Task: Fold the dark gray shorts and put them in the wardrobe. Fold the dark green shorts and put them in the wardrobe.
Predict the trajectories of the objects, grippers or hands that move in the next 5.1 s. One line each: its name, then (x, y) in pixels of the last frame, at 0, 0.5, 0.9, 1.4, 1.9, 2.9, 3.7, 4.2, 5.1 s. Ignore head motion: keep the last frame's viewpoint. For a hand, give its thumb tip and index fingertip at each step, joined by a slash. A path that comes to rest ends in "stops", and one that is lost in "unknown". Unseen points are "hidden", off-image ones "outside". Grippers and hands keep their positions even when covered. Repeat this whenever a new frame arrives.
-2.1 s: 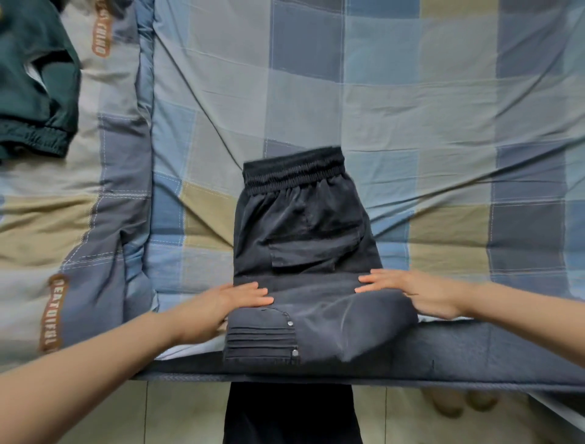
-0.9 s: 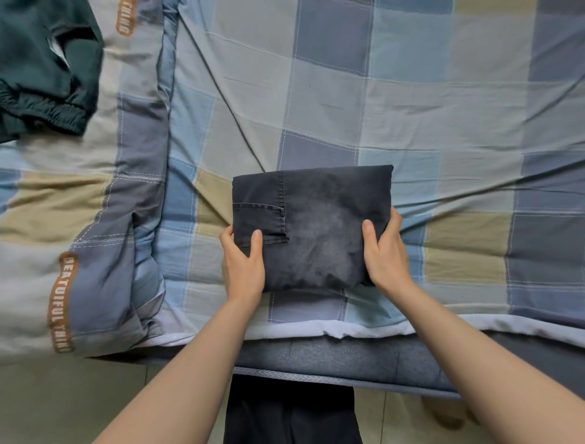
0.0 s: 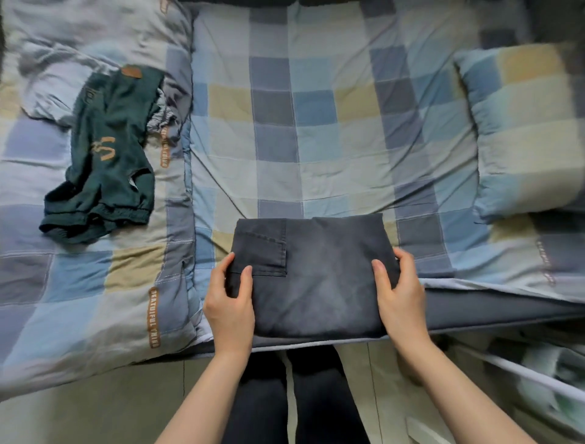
dark gray shorts: (313, 276) (400, 401) outside hidden hidden outside outside outside hidden
left hand: (247, 268)/(234, 253) (293, 308)/(278, 260) outside unknown
right hand: (375, 261)/(383, 250) outside/(571, 417) outside unknown

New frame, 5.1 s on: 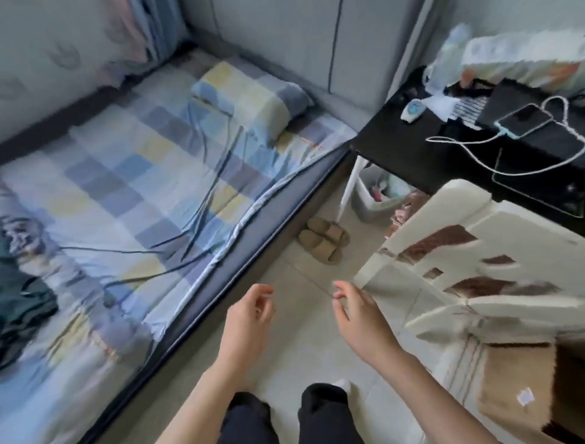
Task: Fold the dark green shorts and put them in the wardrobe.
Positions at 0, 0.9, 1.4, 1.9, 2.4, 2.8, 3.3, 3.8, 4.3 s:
dark green shorts: (20, 311) (20, 311) (20, 311) (20, 291) (35, 300) (52, 311) (70, 304) (107, 273) (121, 216)
left hand: (269, 300)/(276, 297) outside outside outside outside outside outside outside outside
right hand: (336, 298)/(333, 280) (8, 259)/(8, 256) (2, 297)/(19, 292) (31, 325)/(27, 303) (60, 309)/(55, 309) (66, 293)/(59, 289) outside outside (30, 133)/(38, 132)

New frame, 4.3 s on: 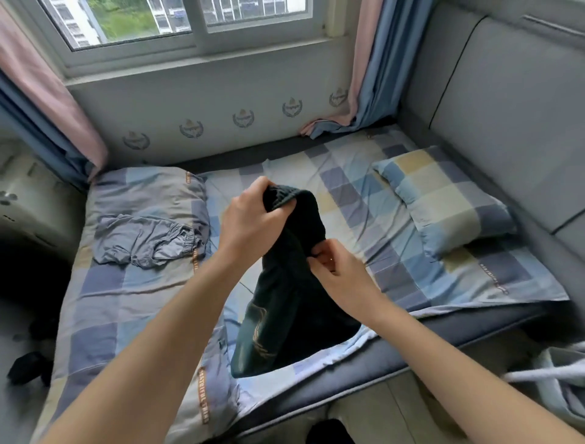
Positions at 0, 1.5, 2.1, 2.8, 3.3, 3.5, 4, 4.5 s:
dark green shorts: (291, 293) (293, 325) (291, 274) (298, 306) (326, 301) (323, 309) (316, 302) (305, 286)
left hand: (291, 200)/(278, 201) (195, 312)/(178, 306) (180, 261)/(177, 254) (211, 312)/(211, 318) (243, 264)/(244, 265) (256, 284)/(256, 283) (249, 271)/(249, 273) (266, 284)/(258, 272)
right hand: (308, 258)/(311, 256) (391, 253)/(396, 252) (373, 210)/(384, 212) (385, 248)/(377, 244) (357, 224)/(365, 228) (347, 249)/(347, 251) (339, 240)/(339, 242) (315, 258)/(315, 252)

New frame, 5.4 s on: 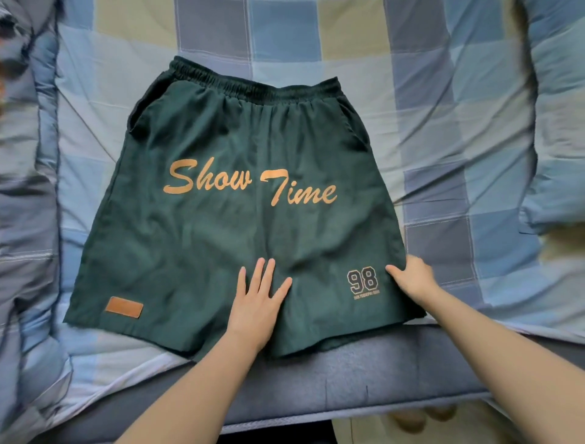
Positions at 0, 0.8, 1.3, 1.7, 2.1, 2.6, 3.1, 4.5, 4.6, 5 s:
dark green shorts: (256, 211) (252, 211) (244, 211) (212, 225) (194, 216) (190, 214) (191, 211) (194, 208) (194, 207) (205, 218)
left hand: (264, 306)/(287, 269) (347, 272)/(354, 271) (327, 309)/(325, 303) (167, 311)/(162, 308) (91, 302)/(79, 301) (68, 296)/(61, 290) (96, 279)/(92, 289) (89, 285)/(94, 287) (88, 285)/(92, 286) (116, 311)/(130, 304)
right hand: (389, 265)/(401, 268) (407, 272)/(381, 261) (335, 132)/(345, 141) (282, 91)/(284, 99) (165, 53)/(165, 63) (121, 72)/(122, 70) (260, 252)/(252, 265) (222, 292)/(236, 283) (218, 298)/(233, 291) (298, 283)/(296, 297)

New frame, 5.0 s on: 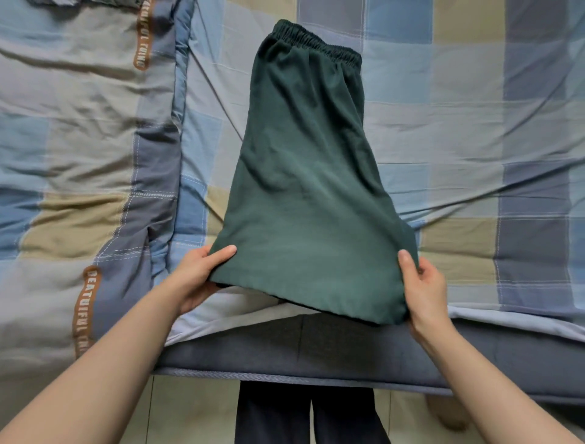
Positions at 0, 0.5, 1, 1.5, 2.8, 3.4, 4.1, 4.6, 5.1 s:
dark green shorts: (309, 183) (309, 193) (307, 189) (301, 184) (301, 204) (310, 187) (309, 217) (309, 217) (302, 220)
left hand: (236, 252)/(242, 249) (235, 293)/(234, 259) (391, 295)/(364, 263) (334, 300)/(326, 304) (232, 269)/(271, 264) (253, 246)/(257, 244) (251, 255)/(285, 249) (260, 253)/(280, 248) (255, 235)/(245, 229)
right hand: (403, 252)/(396, 267) (404, 272)/(403, 265) (379, 231)/(392, 233) (335, 217)/(342, 219) (355, 289)/(320, 276) (360, 227)/(356, 231) (385, 245)/(341, 255) (370, 245)/(336, 246) (365, 215)/(359, 219)

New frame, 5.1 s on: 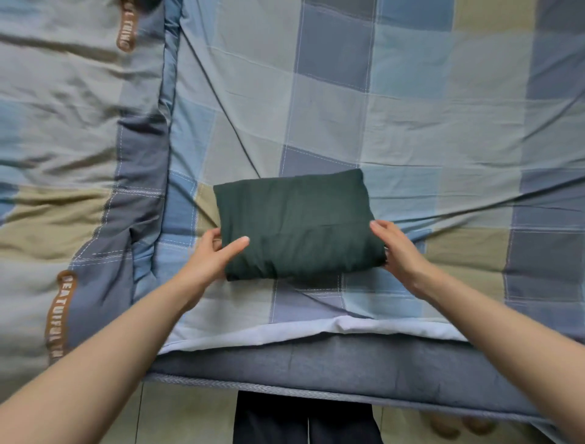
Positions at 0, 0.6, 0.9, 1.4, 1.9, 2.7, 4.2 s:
dark green shorts: (297, 226) (295, 229) (300, 262) outside hidden hidden hidden
left hand: (246, 240)/(236, 232) (222, 222)/(223, 231) (240, 254)/(240, 262) (167, 397)/(211, 409) unknown
right hand: (366, 223)/(359, 226) (364, 212)/(365, 219) (369, 236)/(365, 240) outside unknown

